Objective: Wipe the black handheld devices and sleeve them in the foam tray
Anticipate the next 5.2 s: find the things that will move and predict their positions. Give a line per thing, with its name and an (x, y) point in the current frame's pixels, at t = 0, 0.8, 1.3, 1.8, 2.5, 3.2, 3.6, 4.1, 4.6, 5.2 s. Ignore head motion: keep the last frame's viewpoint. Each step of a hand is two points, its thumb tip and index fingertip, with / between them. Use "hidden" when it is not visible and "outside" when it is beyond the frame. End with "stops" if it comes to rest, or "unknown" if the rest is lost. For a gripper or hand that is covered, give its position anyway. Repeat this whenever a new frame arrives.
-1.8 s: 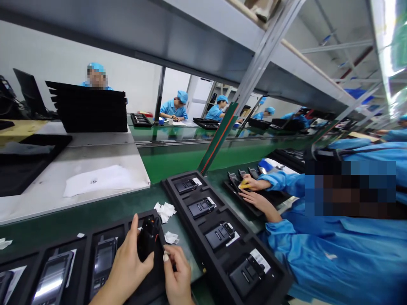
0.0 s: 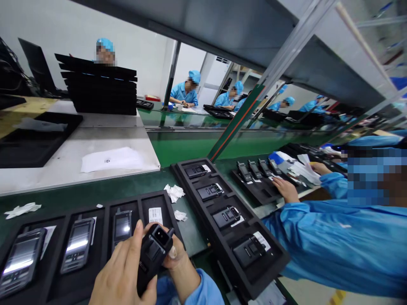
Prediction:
black handheld device: (153, 254) (157, 245) (154, 226) (154, 223) stops
crumpled white wipe: (181, 216) (181, 216) (181, 216) (180, 215) (153, 209) (151, 220) (149, 213) (156, 235) (146, 213) (145, 231)
left hand: (143, 263)/(140, 223) (139, 264)/(128, 226) (129, 272)/(133, 255) (154, 270)/(159, 260) (150, 257)/(166, 249) (157, 256)/(165, 248) (156, 256)/(166, 248) (156, 256)/(164, 248) (157, 255)/(165, 248) (141, 265)/(151, 258)
right hand: (163, 249)/(143, 228) (164, 238)/(155, 224) (146, 213)/(161, 209) (187, 218)/(188, 209) (163, 210)/(153, 208) (158, 224)/(148, 224) (159, 218)/(150, 220) (155, 228)/(149, 227) (155, 217)/(147, 220) (151, 223)/(140, 227)

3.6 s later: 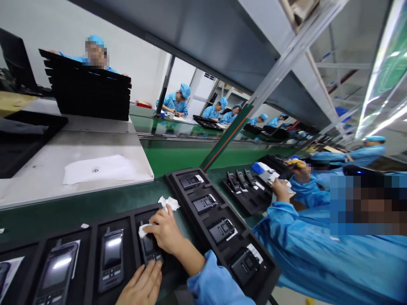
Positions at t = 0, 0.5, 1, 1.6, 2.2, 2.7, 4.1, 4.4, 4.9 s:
crumpled white wipe: (144, 230) (153, 257) (142, 233) (136, 259) (101, 275) (94, 254) (20, 288) (53, 269) outside
left hand: (153, 284)/(163, 273) (154, 286)/(162, 274) (155, 284)/(164, 273) (138, 302)/(150, 290) outside/(126, 292) outside/(126, 295) outside outside outside
right hand: (157, 238)/(146, 240) (152, 249)/(145, 249) (152, 237)/(143, 240) (148, 245)/(136, 251) (113, 266)/(102, 267) (118, 253)/(102, 260) (57, 273)/(38, 284) (89, 259)/(68, 270) (11, 286)/outside

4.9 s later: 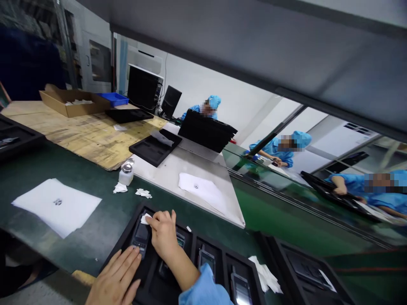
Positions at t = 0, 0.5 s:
crumpled white wipe: (146, 219) (139, 244)
right hand: (155, 230)/(143, 225) (144, 241)/(135, 238)

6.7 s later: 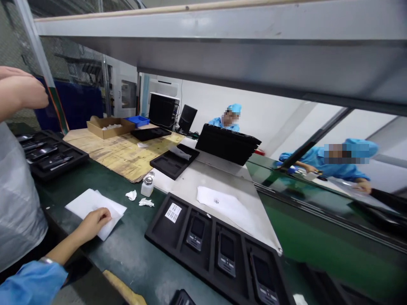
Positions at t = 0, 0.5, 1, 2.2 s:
translucent white sleeve: (102, 215) (148, 268) (155, 273) (173, 286)
left hand: (113, 218)/(110, 224) (176, 289)/(180, 294) (184, 291)/(183, 299) outside/(207, 276)

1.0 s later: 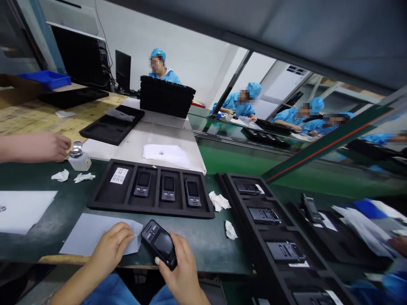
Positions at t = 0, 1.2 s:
black handheld device: (160, 243) (145, 242)
translucent white sleeve: (102, 236) (117, 236)
left hand: (132, 234)/(134, 239) (139, 242)/(144, 214)
right hand: (163, 259)/(171, 234) (144, 269)/(154, 212)

